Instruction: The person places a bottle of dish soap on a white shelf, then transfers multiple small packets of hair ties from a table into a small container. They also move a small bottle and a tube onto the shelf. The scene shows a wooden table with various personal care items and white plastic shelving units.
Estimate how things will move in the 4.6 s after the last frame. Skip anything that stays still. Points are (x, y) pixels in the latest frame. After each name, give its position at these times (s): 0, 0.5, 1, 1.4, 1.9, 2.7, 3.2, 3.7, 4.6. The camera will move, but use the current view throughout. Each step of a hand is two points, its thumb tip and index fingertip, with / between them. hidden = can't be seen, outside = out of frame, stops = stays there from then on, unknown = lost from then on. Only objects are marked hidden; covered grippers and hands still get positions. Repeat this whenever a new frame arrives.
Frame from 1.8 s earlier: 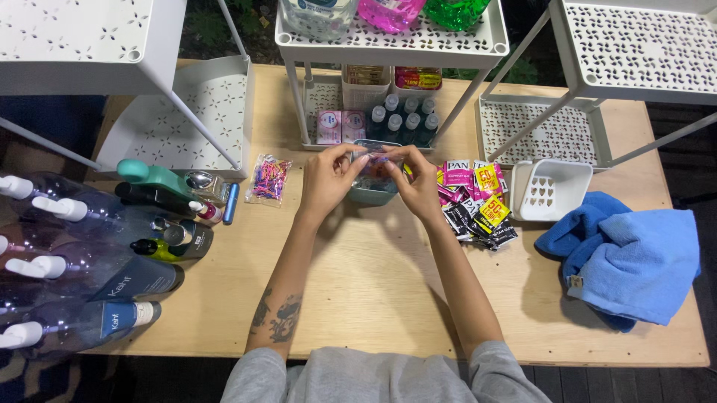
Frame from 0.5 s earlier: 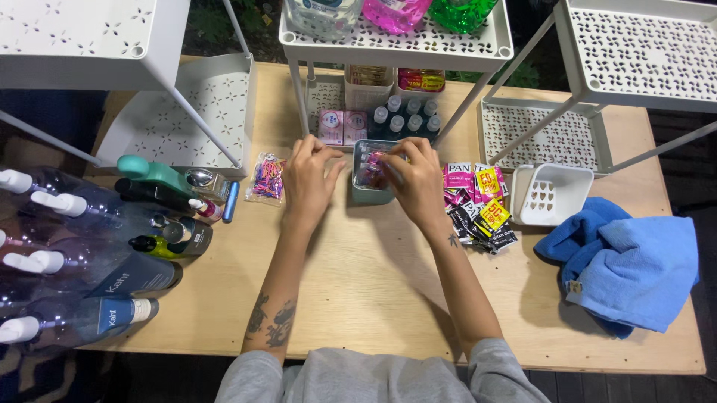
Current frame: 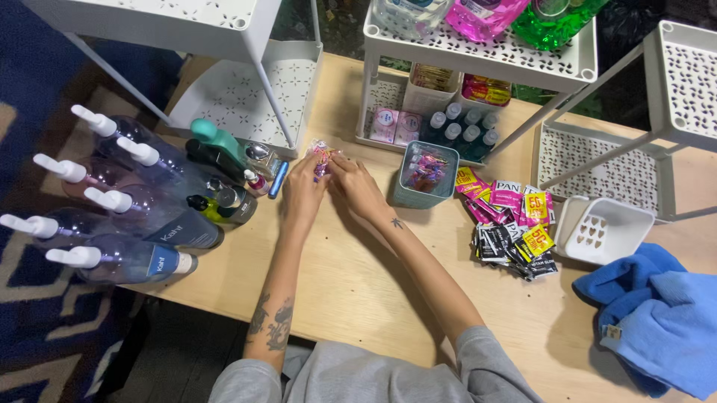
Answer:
clear packet of colorful hair ties: (322, 161) (320, 160) (373, 158) (458, 173) (505, 177) (485, 197) (456, 208) (494, 187) (484, 192)
left hand: (326, 178)/(318, 154) (322, 178)/(317, 156) (342, 165)/(360, 153) (443, 173)/(445, 141) (496, 241)/(497, 186) (493, 212)/(508, 158) (427, 152)/(486, 158) (519, 269)/(521, 175) (498, 206)/(474, 134)
right hand: (333, 182)/(330, 159) (335, 181)/(331, 154) (390, 161)/(406, 123) (474, 164)/(456, 143) (530, 168)/(500, 144) (535, 170)/(521, 137) (431, 247)/(446, 178) (531, 188)/(494, 151) (531, 200)/(476, 154)

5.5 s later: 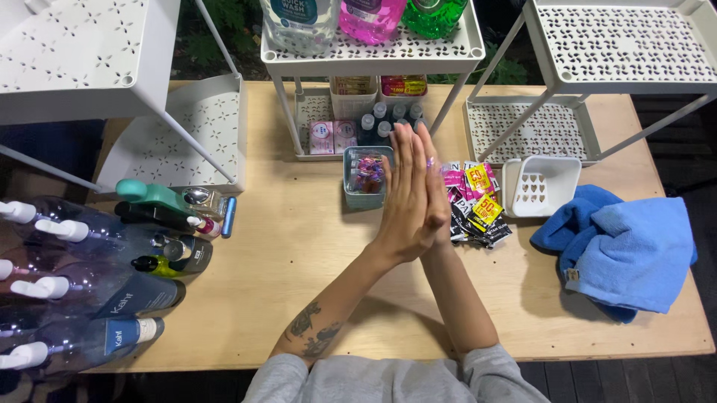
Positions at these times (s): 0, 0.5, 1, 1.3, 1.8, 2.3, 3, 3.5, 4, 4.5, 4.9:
clear packet of colorful hair ties: (414, 179) (428, 175) (378, 171) (349, 169) (402, 171) (397, 193) (390, 188) (387, 169) (364, 176) stops
left hand: (440, 214)/(411, 138) (432, 230)/(429, 194) (374, 167)/(381, 133) (317, 151)/(349, 129) (424, 247)/(413, 193) (378, 186)/(399, 158) (392, 194)/(388, 200) (373, 197)/(359, 157) (351, 184)/(348, 177) (355, 189)/(353, 183) (351, 189)/(351, 185)
right hand: (440, 166)/(421, 129) (466, 151)/(427, 124) (391, 219)/(387, 150) (352, 229)/(345, 198) (434, 161)/(395, 147) (404, 177)/(421, 146) (379, 183)/(378, 172) (392, 158)/(397, 153) (358, 189)/(362, 178) (379, 190)/(377, 186) (376, 192)/(372, 182)

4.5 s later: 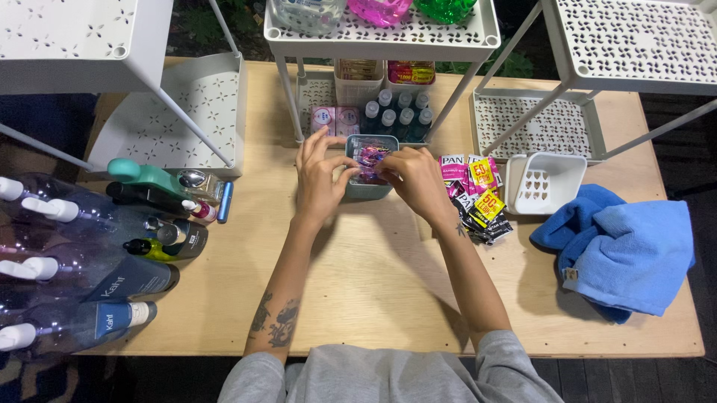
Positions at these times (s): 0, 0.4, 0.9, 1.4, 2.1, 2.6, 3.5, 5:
clear packet of colorful hair ties: (371, 165) (366, 166) (367, 167) (305, 176) (232, 121) (181, 47) (169, 58) (182, 56)
small teal plastic container: (370, 169) (370, 169) (367, 168) (300, 176) (227, 124) (178, 66) (163, 81) (184, 69)
dark navy Kahf tube: (127, 281) (127, 281) (127, 281) (127, 281) (127, 281) (127, 281) (127, 281) (322, 153)
left hand: (358, 174)/(357, 168) (354, 174)/(354, 169) (351, 170)/(341, 151) (277, 185)/(269, 163) (225, 219)/(216, 203) (222, 234)/(216, 219) (191, 243)/(184, 230) (342, 196)/(308, 141)
right hand: (383, 176)/(381, 171) (379, 178)/(376, 168) (372, 202)/(384, 141) (307, 203)/(316, 155) (247, 146)/(247, 144) (188, 75)/(186, 67) (190, 111)/(178, 95) (341, 164)/(316, 150)

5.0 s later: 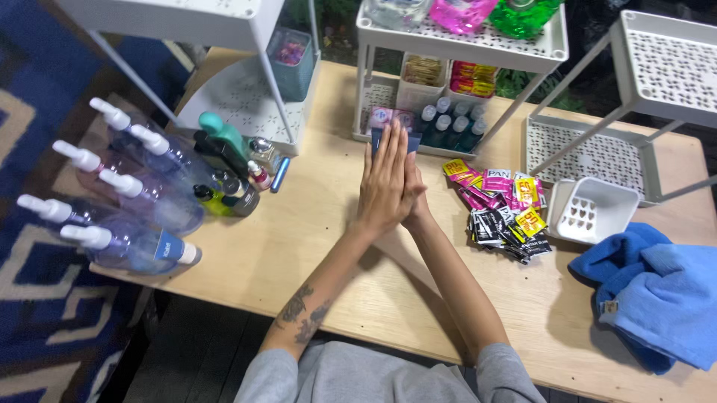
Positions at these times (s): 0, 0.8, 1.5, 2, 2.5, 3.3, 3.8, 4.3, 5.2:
dark navy Kahf tube: (394, 151) (421, 162) (453, 185) (457, 223) (432, 177) (388, 153) (289, 69) (233, 67) (246, 64)
left hand: (424, 181)/(401, 129) (402, 158)/(429, 163) (464, 156)/(468, 113) (477, 196)/(479, 168) (436, 136)/(435, 124) (385, 189)/(389, 191) (302, 187)/(310, 187) (280, 187)/(288, 184) (285, 185)/(292, 180)
right hand: (416, 161)/(393, 146) (402, 189)/(416, 149) (464, 161)/(445, 146) (502, 146)/(495, 100) (438, 169)/(442, 153) (394, 144)/(401, 135) (295, 60)/(299, 49) (241, 46)/(240, 43) (290, 56)/(292, 52)

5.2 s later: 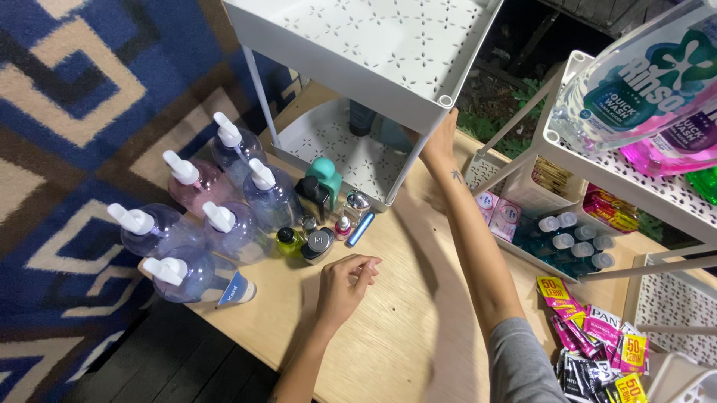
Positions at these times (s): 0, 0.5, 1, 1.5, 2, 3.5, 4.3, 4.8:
small teal plastic container: (397, 133) (394, 135) (391, 131) (405, 121) stops
blue and white Kahf tube: (236, 291) (236, 291) (236, 291) (231, 290) (235, 281) (519, 248) (480, 232) (533, 268)
left hand: (371, 264)/(379, 260) (374, 267)/(379, 263) (369, 268)/(371, 263) (239, 299)/(216, 303) (231, 296)/(224, 291) (580, 341)/(563, 264) (500, 226)/(525, 221) (546, 286)/(546, 252)
right hand: (410, 120)/(414, 117) (389, 105)/(392, 103) (399, 106)/(402, 107) (416, 191)/(425, 196) (372, 282)/(377, 278) (555, 272)/(536, 236) (534, 327)/(504, 286) (573, 289)/(581, 252)

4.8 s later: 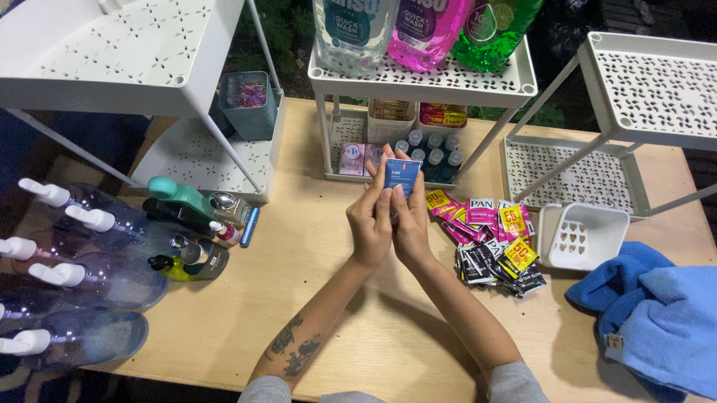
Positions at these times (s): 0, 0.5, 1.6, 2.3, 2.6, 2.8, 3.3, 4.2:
blue and white Kahf tube: (400, 185) (401, 182) (411, 223) (406, 245) (414, 178) (426, 194) (372, 185) (392, 205)
left hand: (390, 193)/(383, 165) (409, 217)/(390, 165) (429, 235)/(395, 161) (433, 199)/(402, 140) (446, 231)/(425, 178) (430, 233)/(411, 190) (362, 178)/(380, 164) (390, 207)/(374, 176)
right hand: (396, 184)/(401, 152) (413, 185)/(402, 153) (426, 179)/(393, 156) (421, 177)/(393, 167) (438, 168)/(402, 155) (452, 162)/(415, 146) (378, 246)/(376, 208) (400, 208)/(388, 192)

